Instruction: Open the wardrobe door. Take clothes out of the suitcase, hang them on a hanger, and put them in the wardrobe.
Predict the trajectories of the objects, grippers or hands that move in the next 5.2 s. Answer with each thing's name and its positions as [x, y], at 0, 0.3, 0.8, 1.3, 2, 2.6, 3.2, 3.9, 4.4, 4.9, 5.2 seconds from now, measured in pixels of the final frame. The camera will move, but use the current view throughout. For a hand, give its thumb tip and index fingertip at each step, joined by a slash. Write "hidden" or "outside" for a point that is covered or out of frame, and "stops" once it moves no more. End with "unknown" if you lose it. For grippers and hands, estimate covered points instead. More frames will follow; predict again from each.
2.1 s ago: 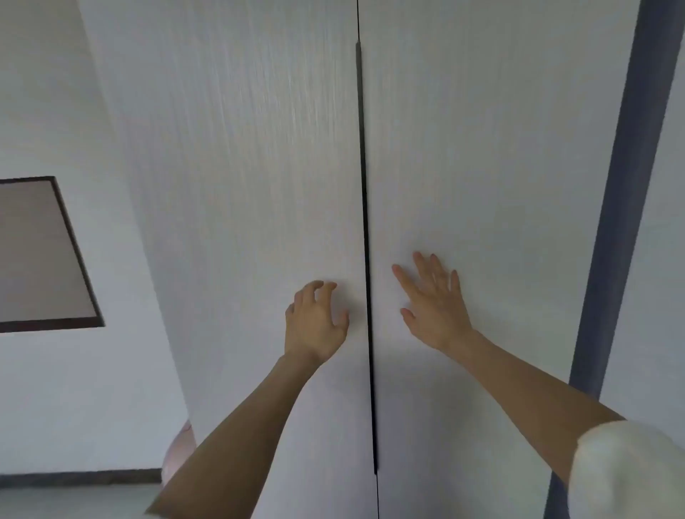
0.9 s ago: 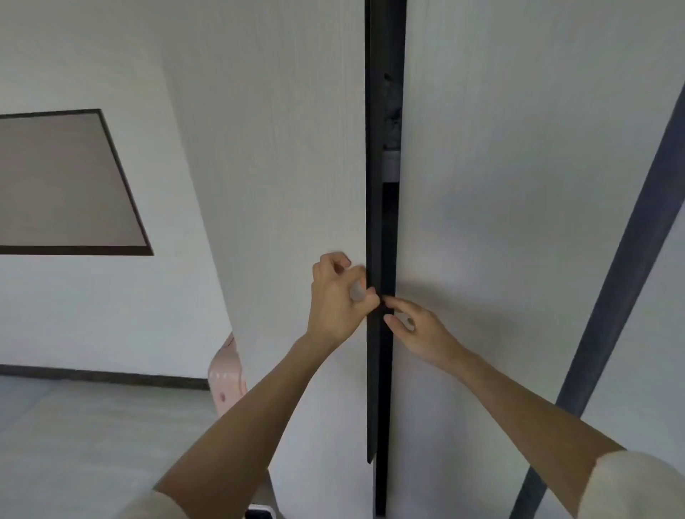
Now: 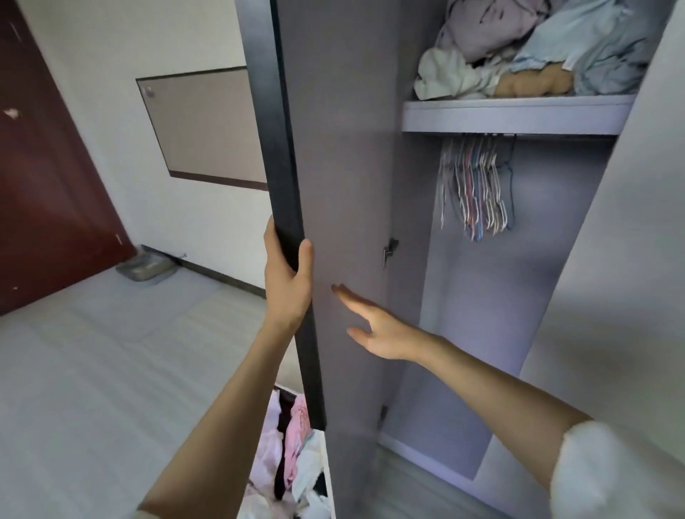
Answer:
wardrobe door with black handle: [342, 246] [336, 234] [383, 229] stops
plain wardrobe door: [621, 310] [621, 310] [621, 310] outside outside outside outside outside stops
left hand: [305, 238]/[281, 207] [297, 243]/[261, 208] [442, 253]/[440, 213] [638, 212]/[583, 178] [664, 212]/[671, 213] outside unknown
right hand: [346, 325]/[332, 281] [353, 317]/[338, 282] [509, 285]/[494, 269] [672, 298]/[665, 266] [664, 280]/outside outside unknown

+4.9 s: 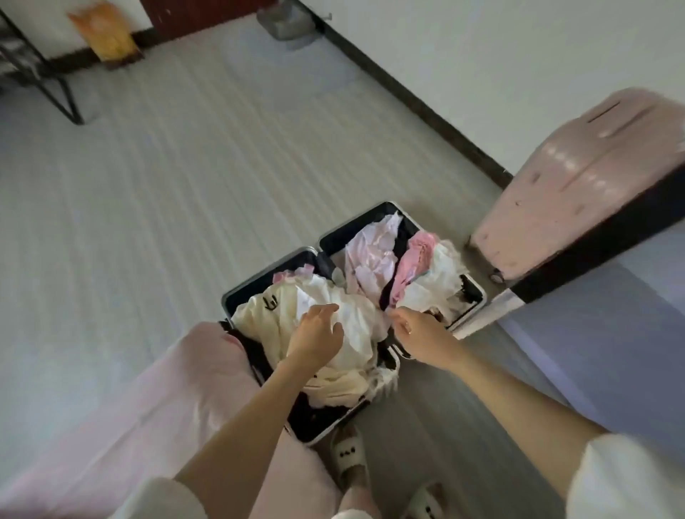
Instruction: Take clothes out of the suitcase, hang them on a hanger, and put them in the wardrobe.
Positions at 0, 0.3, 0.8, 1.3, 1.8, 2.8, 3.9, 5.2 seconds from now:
white pleated skirt: [348, 316] [348, 316] [332, 318] [337, 304] [397, 336] outside outside outside
left hand: [338, 322]/[335, 302] [315, 312]/[312, 293] [316, 322]/[320, 318] [307, 287]/[312, 288] [384, 334]/[406, 259] outside outside outside
right hand: [393, 321]/[384, 310] [360, 310]/[356, 302] [353, 343]/[358, 342] [361, 292]/[362, 286] [393, 310]/[393, 286] outside outside outside

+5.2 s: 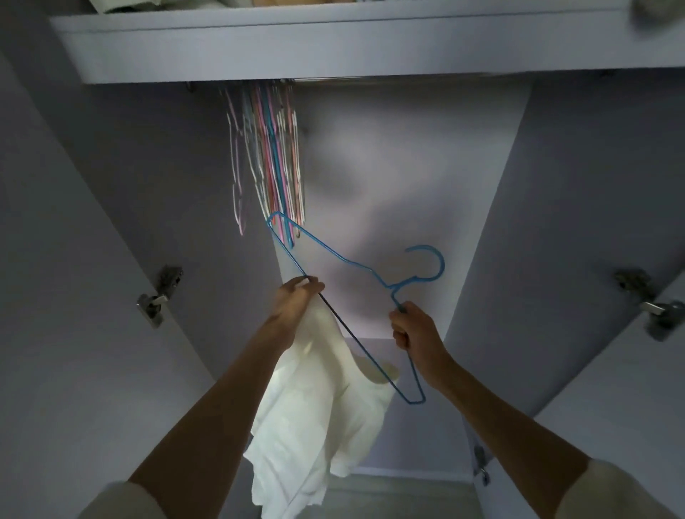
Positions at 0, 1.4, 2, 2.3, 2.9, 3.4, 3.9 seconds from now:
white pleated skirt: [316, 401] [297, 376] [357, 387] [354, 373] [365, 384] [481, 358] [533, 337]
blue wire hanger: [369, 294] [344, 297] [358, 288] [365, 273] [367, 282] [452, 233] [550, 164]
left hand: [322, 280]/[321, 280] [237, 235]/[239, 225] [315, 278]/[316, 271] [303, 270]/[301, 277] [303, 284]/[306, 278] [417, 235]/[414, 203] [493, 143]/[529, 57]
right hand: [389, 315]/[404, 324] [392, 296]/[385, 303] [387, 249]/[383, 271] [403, 259]/[391, 261] [446, 308]/[447, 315] [509, 274]/[521, 282] [585, 219]/[588, 234]

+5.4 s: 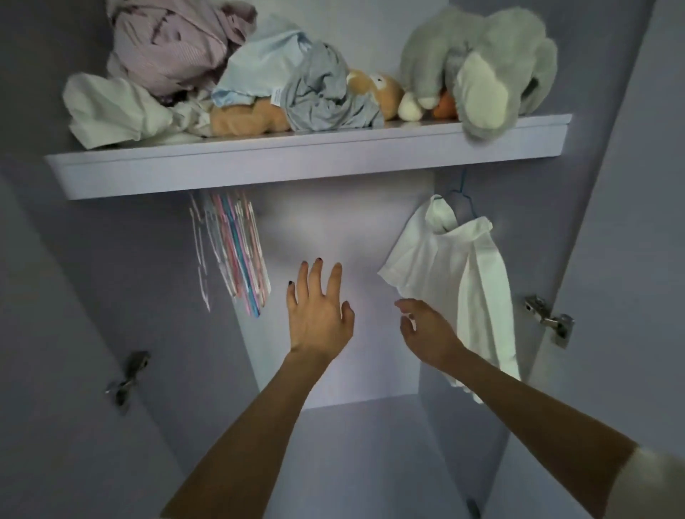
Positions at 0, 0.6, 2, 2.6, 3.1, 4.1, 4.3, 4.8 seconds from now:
cream dress with black bows: hidden hidden outside hidden hidden outside [437, 505] [237, 486]
left hand: [349, 296]/[337, 255] outside outside outside outside [393, 389]/[395, 391] [355, 357]/[358, 376] [221, 319]/[226, 327]
right hand: [402, 316]/[395, 301] outside outside outside outside [426, 317]/[418, 331] [377, 288]/[372, 295] [310, 307]/[300, 308]

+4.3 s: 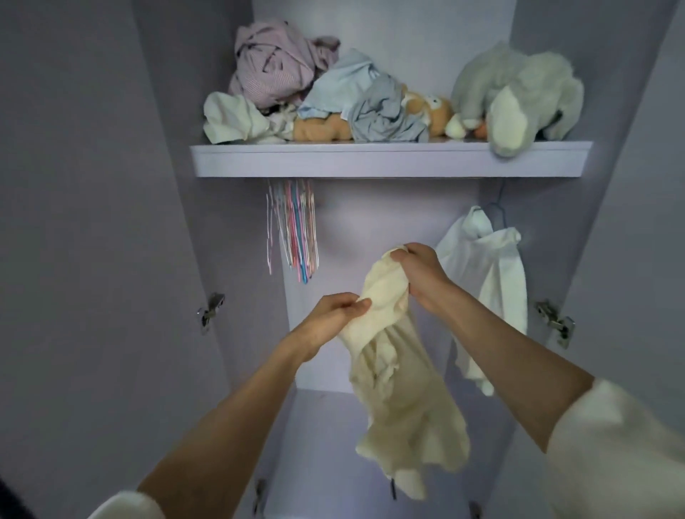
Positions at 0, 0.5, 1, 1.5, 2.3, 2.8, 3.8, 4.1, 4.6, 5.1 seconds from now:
cream dress with black bows: [401, 375] [284, 354] [281, 321] [296, 307] [302, 413] [358, 433] [358, 399] [334, 396] [342, 389] [348, 368]
white hanger with metal hook: hidden [306, 225] [312, 223] [323, 220] [380, 290] [377, 301] [404, 290] [393, 305] [388, 268] [384, 311]
left hand: [370, 300]/[370, 314] [282, 270]/[285, 275] [272, 267]/[274, 269] [276, 266]/[280, 271] [322, 331]/[318, 327] [353, 312]/[361, 315] [351, 270]/[356, 276] [328, 255]/[336, 255] [326, 262]/[330, 263] [297, 247]/[297, 242]
right hand: [395, 259]/[389, 261] [345, 276]/[338, 276] [315, 248]/[315, 261] [326, 241]/[322, 244] [392, 386]/[385, 389] [392, 404]/[388, 413] [436, 296]/[429, 303] [418, 323]/[414, 321] [421, 277]/[410, 280] [417, 321]/[412, 327]

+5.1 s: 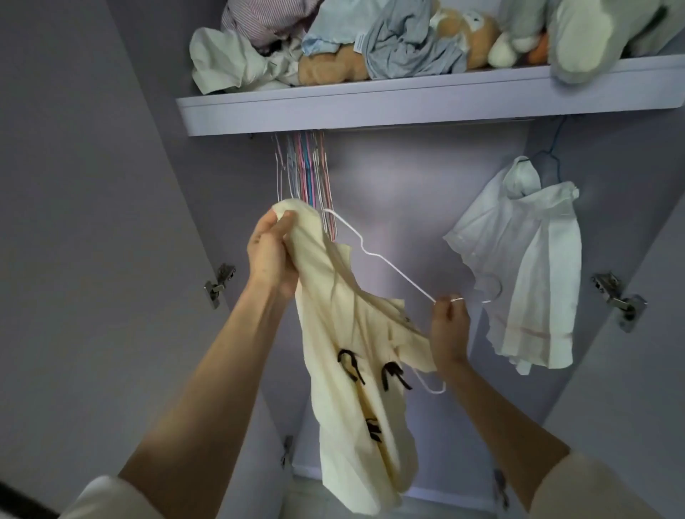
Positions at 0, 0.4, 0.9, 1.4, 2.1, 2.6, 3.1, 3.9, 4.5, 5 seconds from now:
cream dress with black bows: [353, 369] [352, 369] [338, 374] [361, 387] [390, 395] [373, 389] [416, 332] [490, 268] [479, 293] [479, 293]
white hanger with metal hook: [401, 294] [412, 284] [407, 282] [402, 277] [399, 268] [396, 273] [450, 203] [530, 162] [524, 162] [524, 162]
left hand: [297, 217]/[299, 210] [269, 234]/[273, 228] [264, 234]/[269, 231] [309, 257]/[295, 254] [324, 275]/[332, 280] [332, 275]/[333, 259] [391, 203]/[385, 163] [442, 146]/[449, 87] [415, 216]/[412, 170] [333, 406]/[321, 364]
right hand: [444, 300]/[437, 309] [455, 273]/[453, 288] [442, 272]/[442, 291] [427, 256]/[427, 274] [488, 296]/[481, 273] [477, 303]/[479, 320] [499, 239]/[490, 258] [549, 193]/[549, 201] [501, 236]/[508, 209] [402, 402]/[397, 374]

